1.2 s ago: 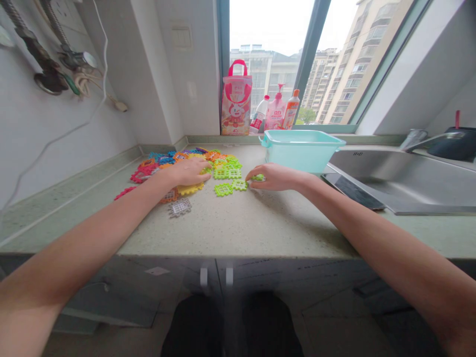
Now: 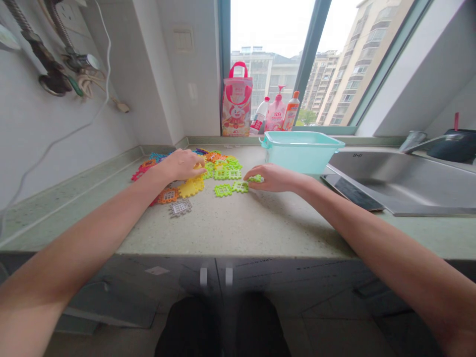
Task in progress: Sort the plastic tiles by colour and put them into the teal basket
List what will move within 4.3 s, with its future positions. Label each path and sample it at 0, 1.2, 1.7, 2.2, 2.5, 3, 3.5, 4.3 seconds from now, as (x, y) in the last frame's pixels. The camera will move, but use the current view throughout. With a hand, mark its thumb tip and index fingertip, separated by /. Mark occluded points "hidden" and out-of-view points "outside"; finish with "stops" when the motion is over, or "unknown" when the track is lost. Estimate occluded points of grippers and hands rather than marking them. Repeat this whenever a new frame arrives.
lime green window tile: (241, 186) (241, 186) (241, 186) (241, 186) (229, 198) (233, 191) (234, 189) (242, 204)
left hand: (204, 170)/(202, 169) (216, 178)/(217, 180) (217, 179)/(218, 165) (225, 183)/(227, 175) (215, 179)/(214, 175) (209, 175)/(210, 175) (203, 181)/(201, 173) (215, 182)/(231, 173)
right hand: (249, 184)/(243, 183) (250, 185)/(244, 184) (250, 186)/(244, 184) (250, 185)/(243, 184) (225, 196)/(215, 182) (224, 202)/(223, 192) (226, 197)/(232, 188) (227, 196)/(219, 186)

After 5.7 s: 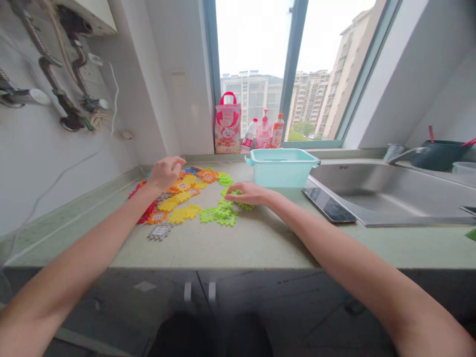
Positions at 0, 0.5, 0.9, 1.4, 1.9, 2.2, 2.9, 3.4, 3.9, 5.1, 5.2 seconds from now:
lime green square tile: (210, 215) (210, 215) (210, 215) (210, 215) (210, 215) (210, 215) (210, 215) (210, 215) (208, 210) (221, 213) (222, 213)
bunch of lime green tiles: hidden hidden hidden hidden hidden hidden hidden (240, 196) (240, 186) (243, 191) (244, 192)
left hand: (180, 166)/(187, 166) (227, 166)/(223, 167) (233, 174)/(234, 175) (210, 183)/(214, 177) (204, 187)/(198, 187) (190, 227)/(190, 219) (227, 186)/(231, 178) (212, 195)/(205, 192) (203, 217)/(207, 205) (219, 223)/(231, 212) (220, 223)/(232, 212)
right hand: (223, 199)/(224, 199) (223, 201)/(228, 199) (235, 182)/(233, 182) (229, 195)/(229, 190) (230, 191)/(229, 191) (227, 194)/(227, 195) (234, 191)/(234, 193) (237, 206)/(229, 198) (238, 190)/(235, 183) (241, 196)/(240, 189) (241, 197)/(240, 189)

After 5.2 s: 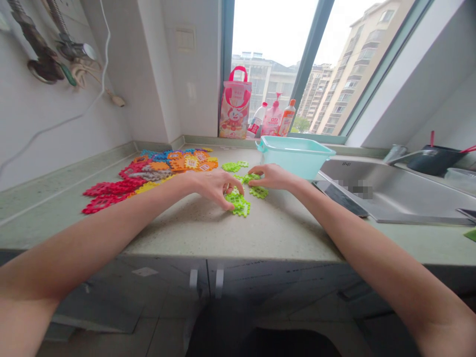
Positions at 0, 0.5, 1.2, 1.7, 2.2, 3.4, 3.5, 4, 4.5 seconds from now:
lime green square tile: (234, 198) (232, 185) (227, 188) (219, 184) (222, 183) (226, 181) (227, 182) (230, 183) (231, 182)
bunch of lime green tiles: (252, 178) (252, 179) (247, 166) (240, 179) (244, 179) (249, 176) (249, 174) (244, 180) (245, 181)
left hand: (230, 209)/(242, 199) (226, 194)/(237, 182) (224, 199)/(229, 187) (214, 192)/(221, 180) (219, 190)/(224, 178) (225, 188)/(227, 177) (227, 188)/(228, 177) (230, 192)/(232, 174) (231, 193)/(232, 175)
right hand: (249, 183)/(248, 175) (249, 185)/(247, 176) (241, 171)/(241, 162) (234, 185)/(231, 176) (242, 184)/(237, 175) (245, 183)/(244, 176) (245, 179)/(244, 172) (238, 187)/(235, 179) (241, 190)/(237, 179)

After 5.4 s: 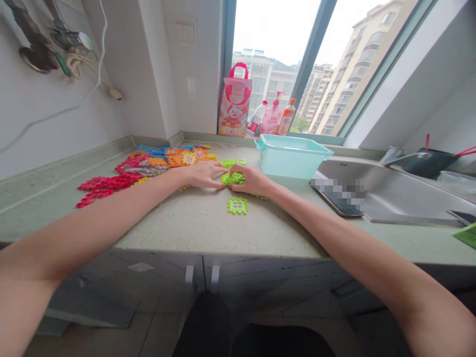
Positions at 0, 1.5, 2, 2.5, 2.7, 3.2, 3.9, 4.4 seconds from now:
bunch of lime green tiles: (237, 178) (296, 137) (296, 140) (296, 142) (297, 143) (296, 143) hidden hidden
small lime green tile: hidden (294, 167) (297, 182) stops
right hand: (229, 186)/(229, 177) (290, 141)/(294, 134) unknown

